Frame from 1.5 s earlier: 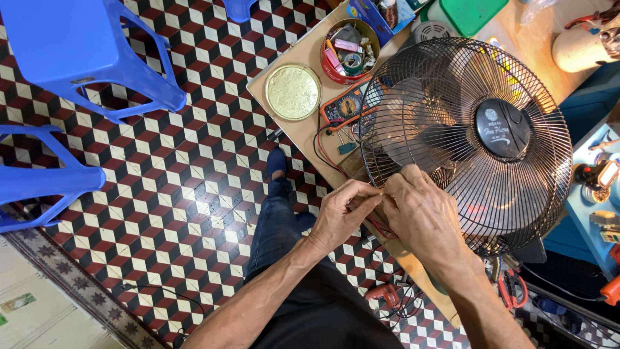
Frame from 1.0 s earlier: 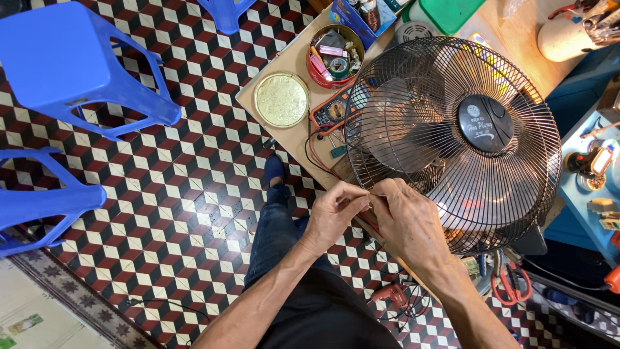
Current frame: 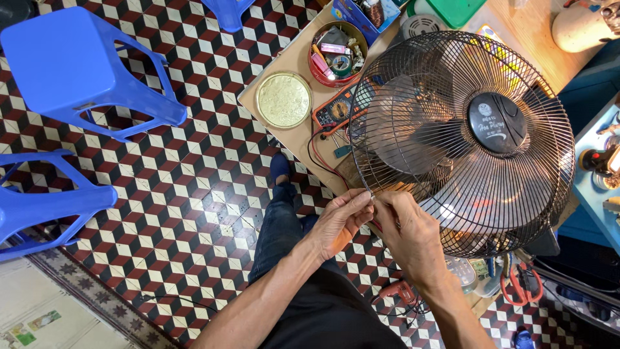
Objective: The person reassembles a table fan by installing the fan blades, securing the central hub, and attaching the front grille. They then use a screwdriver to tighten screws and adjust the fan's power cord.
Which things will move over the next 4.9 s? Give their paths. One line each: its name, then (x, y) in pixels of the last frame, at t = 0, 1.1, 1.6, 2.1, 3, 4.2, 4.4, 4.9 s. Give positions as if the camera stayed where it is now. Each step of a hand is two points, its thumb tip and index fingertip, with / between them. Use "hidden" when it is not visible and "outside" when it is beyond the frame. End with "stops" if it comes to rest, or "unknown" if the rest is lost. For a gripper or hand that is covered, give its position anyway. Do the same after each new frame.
black table fan with wire grille: (461, 142) (467, 153) (467, 153) (467, 153) (467, 153) (467, 153) (467, 153) (431, 174)
thin white zip tie: (372, 196) (366, 175) hidden hidden hidden hidden hidden hidden
thin white zip tie: hidden (381, 192) (376, 192) (385, 194) (437, 185) (468, 115) (471, 82) (537, 97)
left hand: (363, 195)/(368, 194) (372, 200)/(375, 190) (369, 197)/(371, 193) (356, 168)/(369, 187) (415, 179)/(426, 172) (471, 121)/(472, 123) (485, 91)/(488, 100) (456, 36)/(449, 48)
right hand: (378, 206)/(382, 198) (386, 200)/(387, 199) (381, 198)/(381, 198) (444, 208)/(420, 198) (456, 187)/(447, 177) (479, 152)/(490, 143) (488, 136)/(496, 125) (611, 75)/(615, 71)

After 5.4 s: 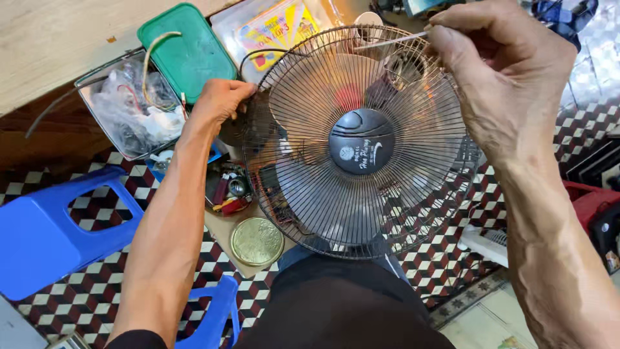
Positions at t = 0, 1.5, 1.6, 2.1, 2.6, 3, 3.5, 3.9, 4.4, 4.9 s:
black table fan with wire grille: (360, 142) (363, 122) (362, 121) (363, 121) (362, 120) (360, 118) (358, 118) stops
thin white zip tie: (390, 42) (260, 71) (260, 69) (258, 70) (259, 70) (257, 70) (254, 68) hidden hidden hidden
left hand: (251, 88)/(251, 98) (259, 79)/(266, 77) (259, 78)/(267, 76) (259, 87)/(269, 80) (261, 82)/(261, 79) (257, 79)/(266, 77) (249, 72)/(257, 72) (230, 137)/(227, 118) (246, 174)/(231, 152) (245, 172)/(227, 151)
right hand: (440, 33)/(442, 25) (254, 57)/(255, 50) (254, 59)/(253, 52) (250, 61)/(250, 54) (255, 67)/(253, 60) (253, 67)/(253, 61) (253, 64)/(252, 58) (259, 62)/(258, 57) (251, 65)/(252, 60) (258, 64)/(259, 60)

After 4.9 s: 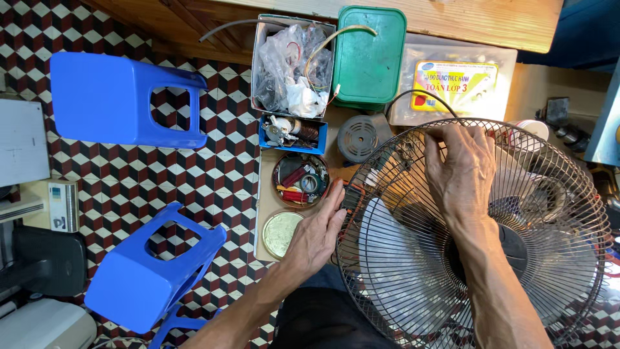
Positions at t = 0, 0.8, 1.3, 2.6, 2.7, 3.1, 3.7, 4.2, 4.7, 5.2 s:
black table fan with wire grille: (470, 240) (475, 234) (479, 229) (472, 220) (473, 222) (473, 219) (467, 217) stops
thin white zip tie: hidden hidden (420, 145) (410, 144) (410, 145) (408, 138) (409, 122) (409, 118) stops
left hand: (341, 212)/(336, 180) (351, 168)/(354, 151) (394, 145)/(395, 141) (393, 138)/(402, 135) (393, 142)/(407, 136) (396, 136)/(398, 132) (405, 127)/(404, 125) (405, 132)/(402, 124) (403, 137)/(400, 128) (404, 131)/(401, 112)
right hand: (428, 138)/(433, 137) (431, 140)/(439, 135) (437, 151)/(447, 139) (417, 148)/(425, 137) (417, 150)/(425, 138) (414, 142)/(419, 131) (413, 123)/(418, 116) (412, 122)/(414, 111) (411, 127)/(414, 116) (411, 122)/(414, 112)

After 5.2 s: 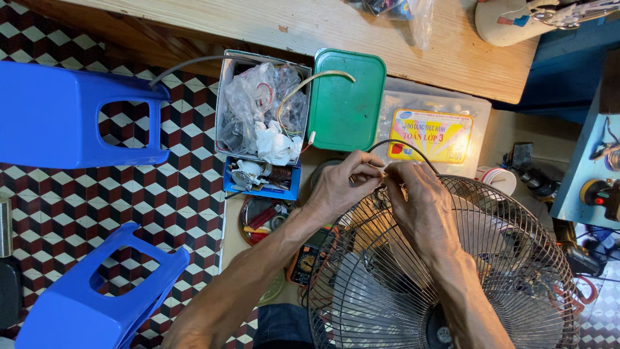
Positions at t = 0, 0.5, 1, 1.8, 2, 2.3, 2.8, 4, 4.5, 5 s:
thin white zip tie: (384, 171) (382, 171) (384, 171) (385, 172) (385, 173) (385, 174) (383, 172) (384, 173) (388, 180) (379, 184)
left hand: (378, 184)/(376, 163) (378, 182)/(380, 155) (375, 184)/(383, 150) (375, 179)/(388, 151) (377, 181)/(390, 152) (379, 183)/(393, 152) (380, 184)/(389, 152) (383, 181)/(382, 175) (380, 184)/(377, 178) (365, 190)/(367, 185)
right hand: (386, 182)/(390, 173) (385, 183)/(387, 174) (387, 183)/(389, 171) (388, 181)/(392, 166) (387, 182)/(390, 166) (386, 183)/(390, 169) (387, 180)/(392, 168) (391, 183)/(385, 163) (398, 178)/(409, 161) (392, 188)/(393, 178)

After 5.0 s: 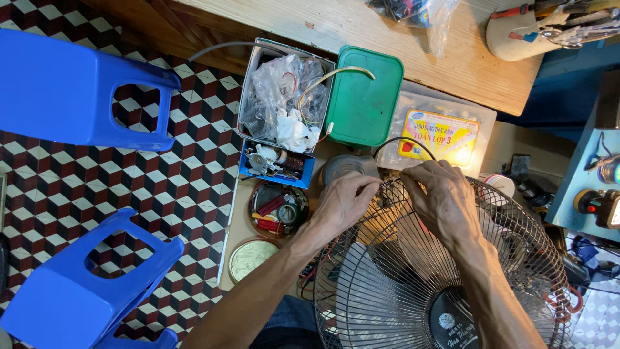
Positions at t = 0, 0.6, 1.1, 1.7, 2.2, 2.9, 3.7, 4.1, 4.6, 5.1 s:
black table fan with wire grille: (441, 285) (442, 287) (441, 285) (443, 285) (441, 283) (439, 282) (441, 295) (434, 275) (428, 272) (401, 292)
left hand: (375, 186)/(377, 182) (382, 185)/(389, 178) (380, 185)/(389, 178) (390, 183)/(384, 179) (389, 175)/(384, 175) (384, 173)/(376, 176) (320, 252)/(319, 232) (309, 270)/(305, 247) (301, 259)/(293, 235) (284, 270)/(281, 245)
right hand: (403, 183)/(404, 174) (411, 189)/(408, 184) (403, 182)/(403, 178) (402, 179)/(402, 173) (403, 167)/(402, 168) (401, 178)/(396, 173) (513, 215)/(517, 204) (532, 225)/(517, 230) (533, 231)/(523, 227) (524, 252)/(517, 242)

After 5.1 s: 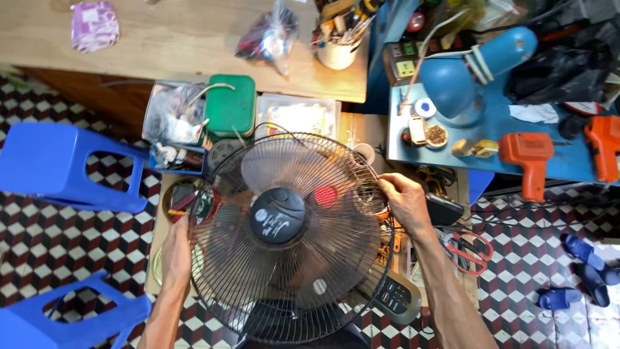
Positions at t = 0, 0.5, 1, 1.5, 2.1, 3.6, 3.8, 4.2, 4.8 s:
black table fan with wire grille: (291, 237) (283, 237) (290, 238) (300, 236) (302, 236) (312, 215) (308, 210) (317, 217) (330, 245)
left hand: (180, 220)/(189, 215) (174, 226)/(189, 231) (189, 220)/(192, 227) (197, 218)/(197, 222) (203, 216)/(198, 221) (208, 256)/(206, 244) (210, 255)/(207, 244) (196, 231)/(191, 218) (338, 101)/(340, 94)
right hand: (381, 182)/(378, 179) (379, 192)/(374, 182) (385, 198)/(378, 188) (390, 190)/(389, 182) (390, 187)/(387, 179) (404, 204)/(403, 194) (402, 201)/(397, 192) (418, 206)/(423, 193) (376, 258)/(403, 243)

